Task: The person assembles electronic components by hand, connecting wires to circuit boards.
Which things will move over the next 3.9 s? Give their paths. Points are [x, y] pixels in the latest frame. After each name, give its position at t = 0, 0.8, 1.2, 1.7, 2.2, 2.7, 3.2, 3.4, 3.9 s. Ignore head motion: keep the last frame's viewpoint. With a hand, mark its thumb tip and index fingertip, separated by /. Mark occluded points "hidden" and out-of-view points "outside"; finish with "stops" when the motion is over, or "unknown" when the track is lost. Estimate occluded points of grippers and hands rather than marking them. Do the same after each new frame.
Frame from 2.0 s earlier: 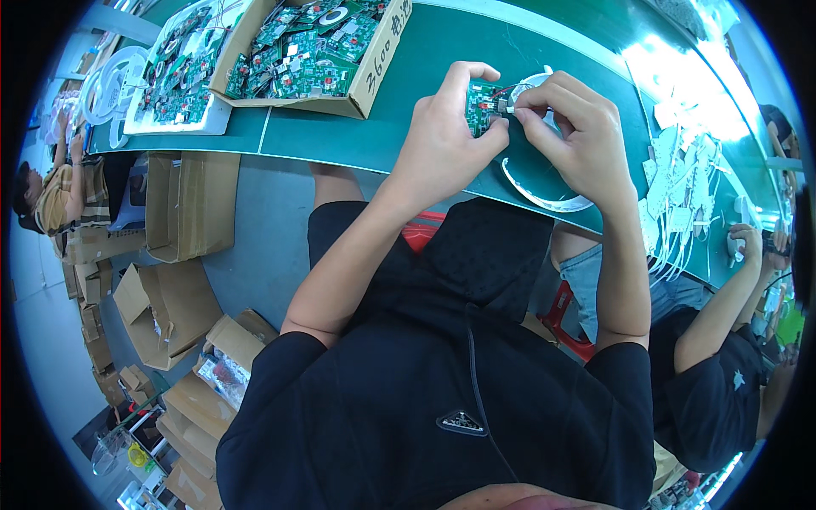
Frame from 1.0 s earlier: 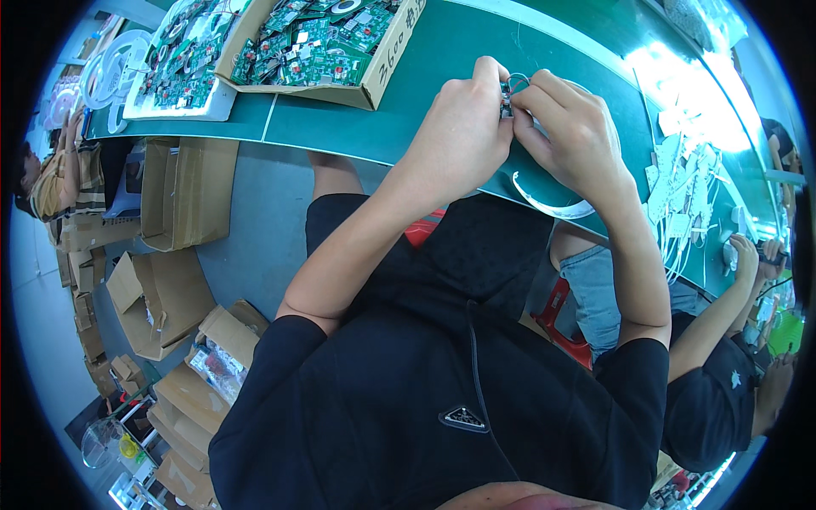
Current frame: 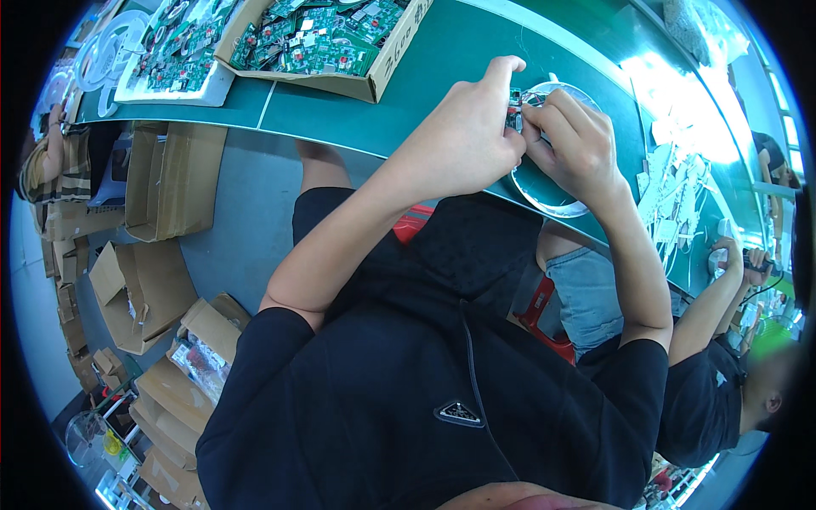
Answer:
green circuit board: [514, 111] [511, 107] [513, 110] [496, 107] [509, 111] [506, 118] [478, 129] [491, 81] outside
white plastic ring housing with battery and wires: [561, 153] [561, 153] [561, 153] [561, 153] [561, 153] [561, 153] [561, 145] [550, 79] outside
left hand: [508, 130]/[515, 74] [514, 125]/[505, 120] [514, 130]/[498, 129] [506, 119]/[494, 119] [518, 125]/[514, 118] [517, 129]/[503, 117] [419, 158]/[414, 146] [331, 41]/[329, 32] [372, 32]/[351, 12]
right hand: [527, 126]/[534, 118] [534, 115]/[544, 121] [528, 119]/[536, 123] [534, 124]/[531, 110] [541, 125]/[534, 101] [526, 123]/[526, 108] [566, 205]/[553, 106] [560, 121]/[553, 39] outside

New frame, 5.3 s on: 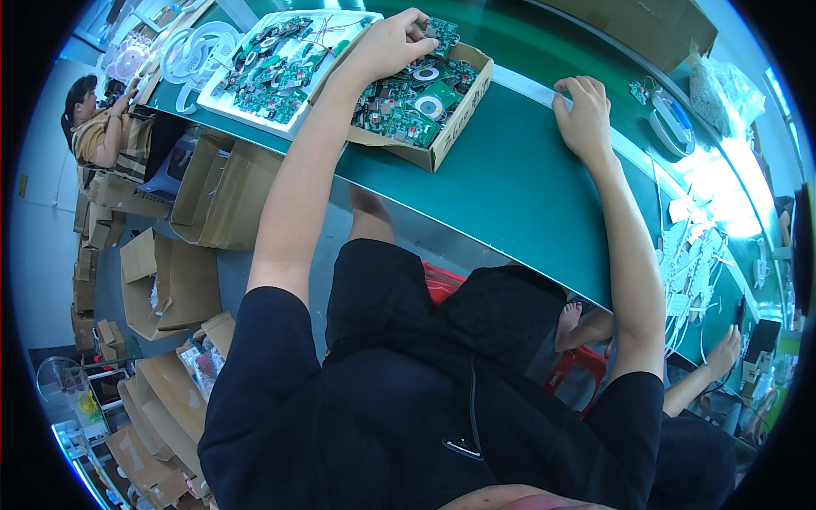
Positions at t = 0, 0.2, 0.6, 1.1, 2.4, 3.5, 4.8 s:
green circuit board: [441, 36] [435, 35] [437, 17] [556, 71] [556, 74] [559, 70] [559, 65]
left hand: [434, 44]/[423, 27] [430, 43]/[420, 26] [435, 25]/[430, 8] [548, 72]/[548, 59] [549, 75]/[546, 60] stops
right hand: [559, 96]/[559, 86] [557, 97]/[557, 87] [545, 93]/[553, 77] [556, 86]/[566, 71] [559, 90]/[567, 92] [569, 87]/[575, 81] [565, 89]/[569, 74]

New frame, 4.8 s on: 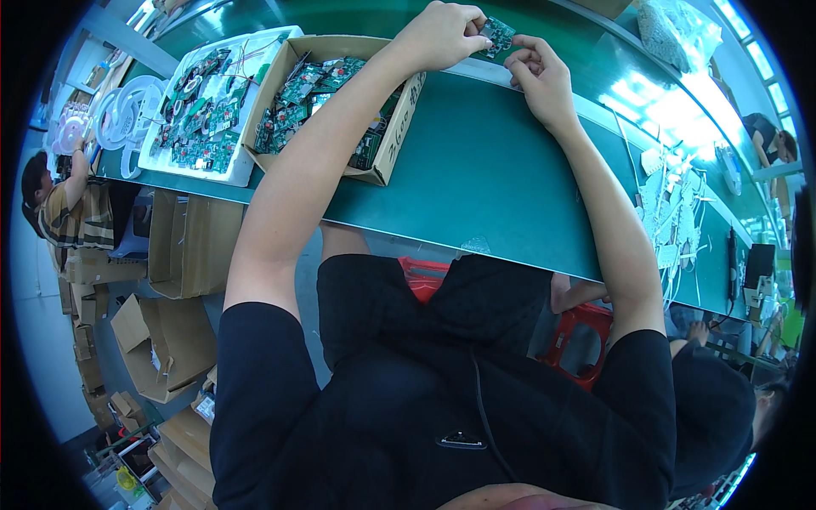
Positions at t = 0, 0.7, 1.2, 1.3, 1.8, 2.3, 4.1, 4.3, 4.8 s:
left hand: [490, 43]/[478, 28] [490, 42]/[473, 34] [488, 42]/[472, 34] [488, 42]/[472, 35] [489, 44]/[479, 30] [488, 44]/[476, 32] [493, 47]/[492, 42] [488, 46]/[488, 39] [482, 44]/[482, 38]
right hand: [509, 60]/[511, 42] [520, 51]/[527, 35] [518, 54]/[526, 35] [517, 54]/[524, 36] [520, 51]/[526, 34] [525, 49]/[527, 37] [511, 58]/[503, 54] [509, 58]/[505, 55] [505, 61]/[503, 62]

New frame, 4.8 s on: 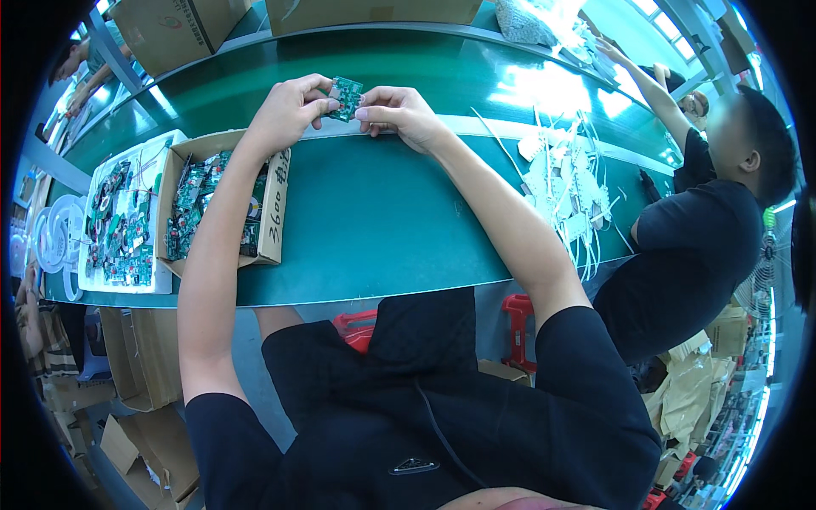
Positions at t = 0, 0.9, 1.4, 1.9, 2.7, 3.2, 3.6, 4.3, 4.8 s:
green circuit board: [344, 99] [349, 100] [346, 106] [339, 110] [352, 108] [352, 111] [358, 106] [362, 111] [362, 114]
left hand: [333, 102]/[333, 95] [337, 106]/[336, 94] [339, 109]/[335, 99] [334, 112]/[328, 102] [350, 110]/[340, 99] [347, 113]/[343, 100] [348, 120]/[343, 102] [346, 120]/[343, 106] [348, 113]/[341, 99]

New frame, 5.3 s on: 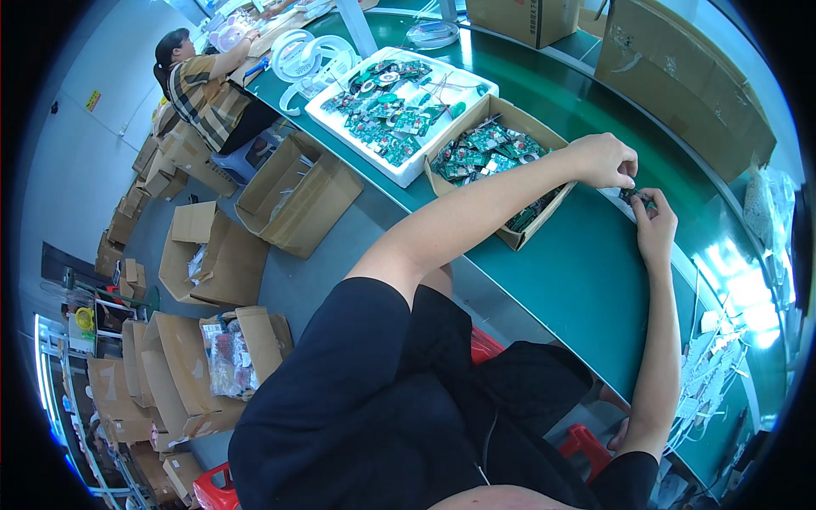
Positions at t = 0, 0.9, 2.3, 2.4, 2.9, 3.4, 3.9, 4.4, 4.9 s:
green circuit board: [634, 196] [635, 202] [640, 218] [622, 242] [525, 256] [504, 265] [542, 263] [591, 235] [583, 244]
white plastic ring housing with battery and wires: [432, 34] [464, 43] [619, 312] stops
left hand: [629, 188]/[626, 174] [494, 62]/[481, 38] [612, 291]/[618, 255] [604, 272]/[605, 223] [523, 271]/[530, 250] [502, 279]/[501, 264] [545, 280]/[542, 253] [591, 256]/[591, 231] [583, 263]/[581, 244]
right hand: [637, 197]/[640, 195] [637, 204]/[641, 201] [651, 223]/[652, 216] [627, 250]/[630, 243] [600, 272]/[604, 258] [563, 260]/[562, 250] [592, 267]/[592, 264] [607, 262]/[613, 261] [610, 267]/[613, 267]

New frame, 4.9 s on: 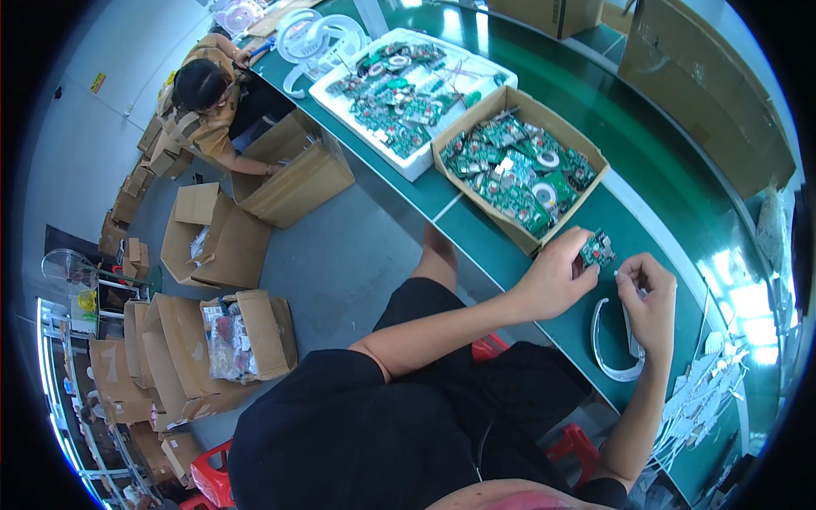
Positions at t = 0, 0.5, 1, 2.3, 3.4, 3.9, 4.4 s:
green circuit board: [595, 251] [593, 250] [598, 257] [613, 258] [597, 272] [596, 274] [581, 273]
left hand: [595, 271]/[594, 251] [592, 270]/[598, 255] [595, 272]/[604, 252] [599, 274]/[622, 235] [592, 274]/[605, 259] [591, 274]/[603, 263] [587, 256]/[597, 260]
right hand: [622, 278]/[625, 278] [614, 271]/[617, 266] [612, 271]/[615, 266] [619, 266]/[613, 268] [614, 277]/[618, 260] [611, 277]/[618, 265] [661, 262]/[664, 255]

